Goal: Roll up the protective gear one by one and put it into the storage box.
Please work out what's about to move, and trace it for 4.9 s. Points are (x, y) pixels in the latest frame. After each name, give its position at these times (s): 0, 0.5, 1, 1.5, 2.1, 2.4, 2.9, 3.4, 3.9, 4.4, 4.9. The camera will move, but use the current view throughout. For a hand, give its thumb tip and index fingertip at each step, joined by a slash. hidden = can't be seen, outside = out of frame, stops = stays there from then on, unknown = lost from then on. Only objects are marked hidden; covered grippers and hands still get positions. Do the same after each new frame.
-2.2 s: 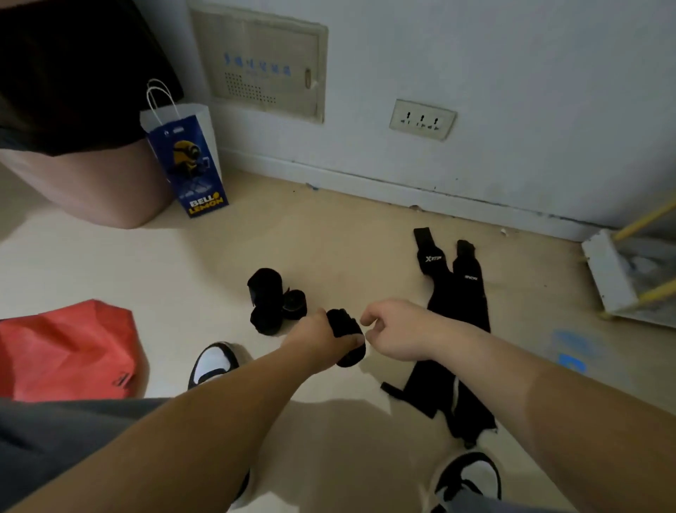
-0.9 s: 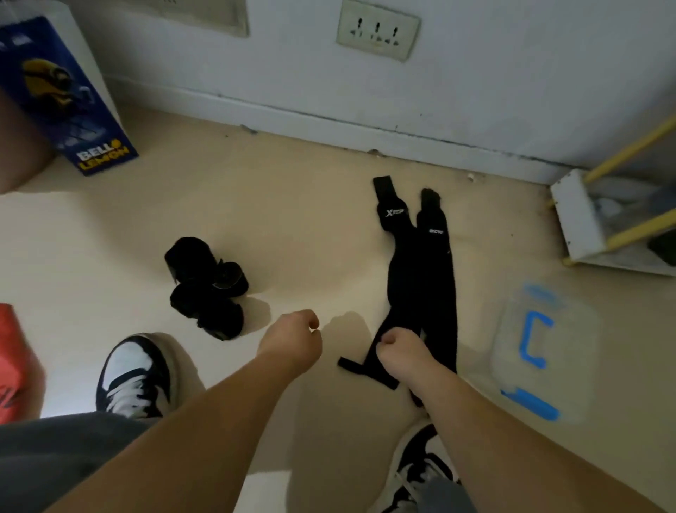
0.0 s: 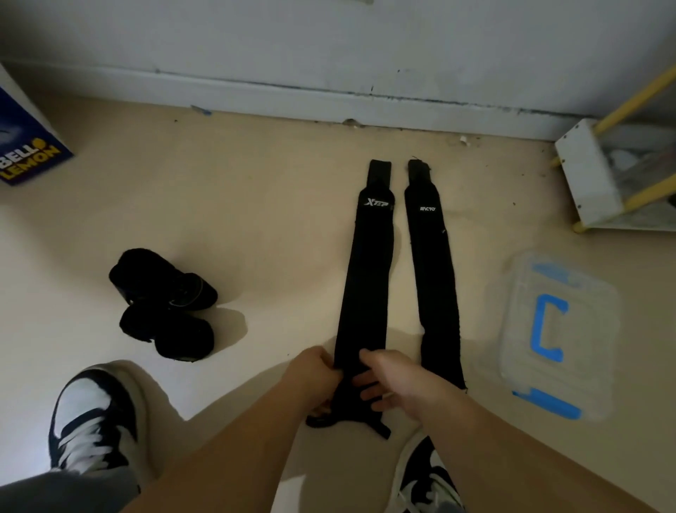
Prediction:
black Xtep wrist wrap: (367, 296) (358, 308) (341, 315) (366, 290) (272, 154) (202, 189) (173, 5) (315, 69) (245, 100) (300, 127) (287, 113)
left hand: (337, 369)/(331, 373) (337, 356)/(322, 339) (352, 338)/(354, 337) (330, 355)/(350, 349) unknown
right hand: (361, 351)/(362, 362) (364, 344)/(367, 340) (354, 321)/(353, 339) (383, 192)/(367, 244) unknown

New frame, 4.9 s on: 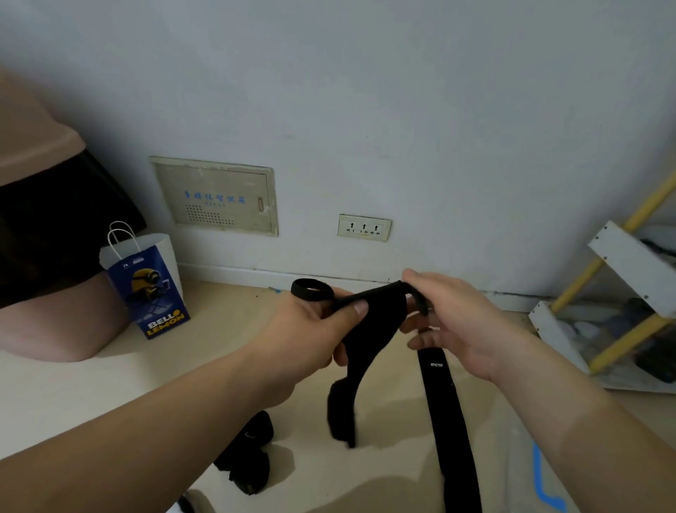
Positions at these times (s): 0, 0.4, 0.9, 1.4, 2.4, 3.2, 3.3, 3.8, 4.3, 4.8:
black Xtep wrist wrap: (364, 338) (337, 365) (353, 355) (349, 364) (350, 365) (356, 368) (356, 366) (334, 366) (360, 352) (345, 365)
left hand: (355, 306)/(363, 315) (343, 290)/(350, 298) (347, 295)/(346, 292) (324, 260)/(354, 261) (339, 291)/(353, 293) (349, 298)/(365, 310) (344, 305)/(362, 300) (341, 296)/(360, 288) (348, 283)/(363, 293) (351, 296)/(364, 286)
right hand: (402, 273)/(392, 298) (393, 274)/(366, 284) (374, 290)/(375, 295) (372, 290)/(366, 283) (356, 286)/(352, 287) (366, 297)/(364, 288) (364, 294)/(367, 277) (363, 291)/(359, 282) (366, 296)/(363, 287) (367, 304)/(357, 280)

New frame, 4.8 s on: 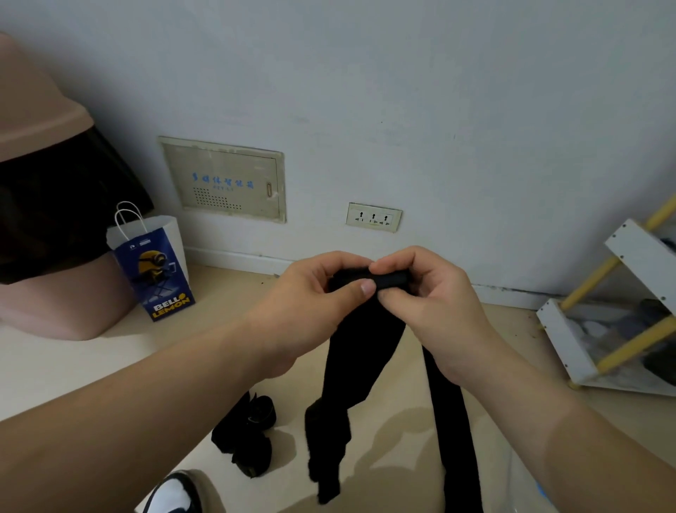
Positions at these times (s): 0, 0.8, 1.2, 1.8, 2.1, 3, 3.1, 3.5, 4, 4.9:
black Xtep wrist wrap: (357, 354) (369, 337) (360, 357) (361, 337) (367, 347) (362, 335) (369, 331) (367, 352) (365, 329) (377, 331)
left hand: (365, 284)/(379, 274) (371, 284)/(375, 271) (363, 270)/(380, 281) (368, 285)/(381, 275) (374, 288)/(379, 260) (360, 294)/(375, 272) (362, 294)/(371, 264) (359, 268)/(370, 289) (366, 266)/(364, 266) (382, 285)/(379, 274)
right hand: (381, 293)/(373, 267) (386, 287)/(380, 267) (391, 289)/(380, 271) (385, 266)/(364, 283) (386, 275)/(378, 264) (380, 268)/(358, 280) (381, 269)/(369, 269) (371, 299)/(370, 270) (381, 252)/(354, 276) (375, 288)/(379, 263)

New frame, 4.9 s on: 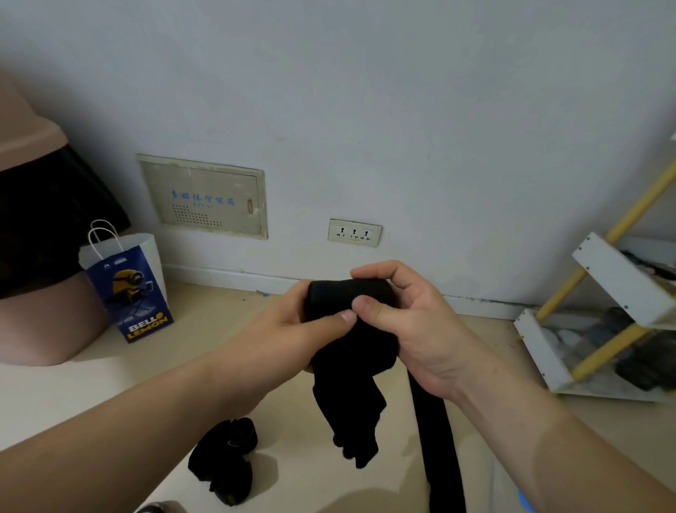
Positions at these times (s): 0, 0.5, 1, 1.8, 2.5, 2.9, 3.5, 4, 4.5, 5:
black Xtep wrist wrap: (352, 349) (327, 350) (333, 375) (359, 376) (331, 370) (332, 359) (336, 347) (342, 344) (331, 342) (322, 341)
left hand: (356, 304)/(354, 292) (337, 272)/(336, 267) (349, 306)/(343, 275) (348, 280)/(347, 293) (347, 313)/(343, 282) (333, 335)/(335, 287) (346, 299)/(336, 280) (357, 295)/(347, 280) (349, 303)/(333, 269) (339, 284)/(330, 288)
right hand: (349, 306)/(353, 282) (348, 282)/(325, 287) (353, 263)/(325, 291) (344, 301)/(342, 274) (365, 259)/(319, 303) (337, 302)/(338, 280) (351, 306)/(331, 279) (369, 272)/(323, 292) (348, 272)/(313, 301) (325, 322)/(332, 280)

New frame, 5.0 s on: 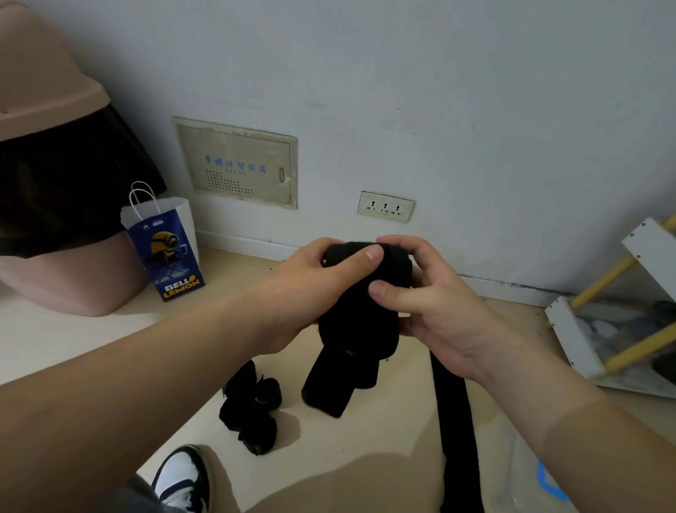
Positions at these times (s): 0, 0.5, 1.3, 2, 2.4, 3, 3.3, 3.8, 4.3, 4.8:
black Xtep wrist wrap: (361, 307) (363, 300) (386, 273) (391, 256) (369, 267) (368, 277) (371, 290) (365, 306) (372, 382) (369, 435)
left hand: (384, 250)/(369, 255) (390, 280)/(368, 228) (388, 278)/(363, 308) (368, 258)/(354, 253) (390, 284)/(379, 263) (371, 302)/(379, 262) (381, 311)/(383, 274) (404, 312)/(368, 310) (385, 370)/(375, 361) (376, 418)/(370, 391)
right hand: (365, 288)/(373, 246) (388, 243)/(353, 267) (413, 233)/(387, 255) (368, 267)/(407, 240) (342, 305)/(381, 247) (354, 327)/(369, 269) (356, 337)/(365, 283) (360, 345)/(361, 291) (390, 449)/(379, 330) (390, 435)/(386, 386)

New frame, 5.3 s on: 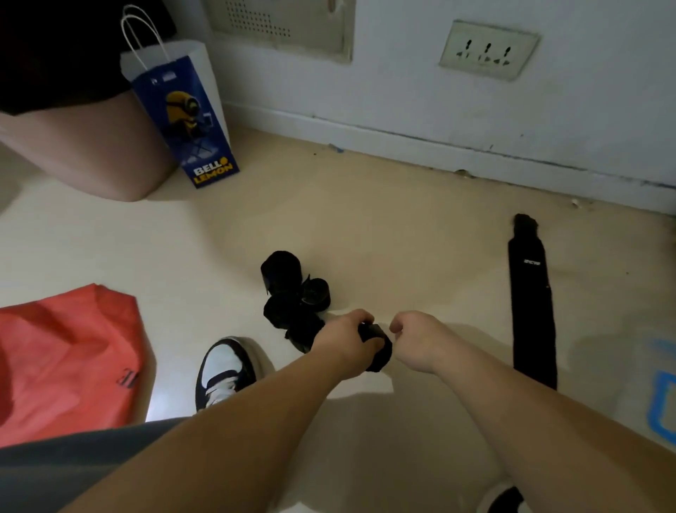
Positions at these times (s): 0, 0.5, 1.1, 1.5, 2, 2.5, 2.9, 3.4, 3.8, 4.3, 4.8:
black Xtep wrist wrap: (374, 347) (363, 318) (362, 320) (362, 320) (362, 320) (362, 320) (362, 320) (362, 320) (362, 320) (362, 320) hidden
black wrist wrap with small logo: (533, 323) (533, 323) (534, 335) (509, 329) (483, 340) (496, 315) (602, 212) (503, 173) (494, 165) (602, 183) (512, 240)
left hand: (381, 336)/(370, 317) (377, 323)/(365, 306) (486, 370)/(479, 356) (483, 391)/(476, 374) (461, 373)/(452, 381) (510, 301)/(512, 309) outside (617, 9)/outside outside/(567, 11) (667, 123)/outside outside
right hand: (401, 342)/(393, 336) (425, 344)/(419, 349) (518, 393)/(519, 401) (503, 370)/(515, 383) (481, 361)/(477, 372) (540, 277)/(533, 295) outside outside/(589, 2) outside/(567, 3) outside outside

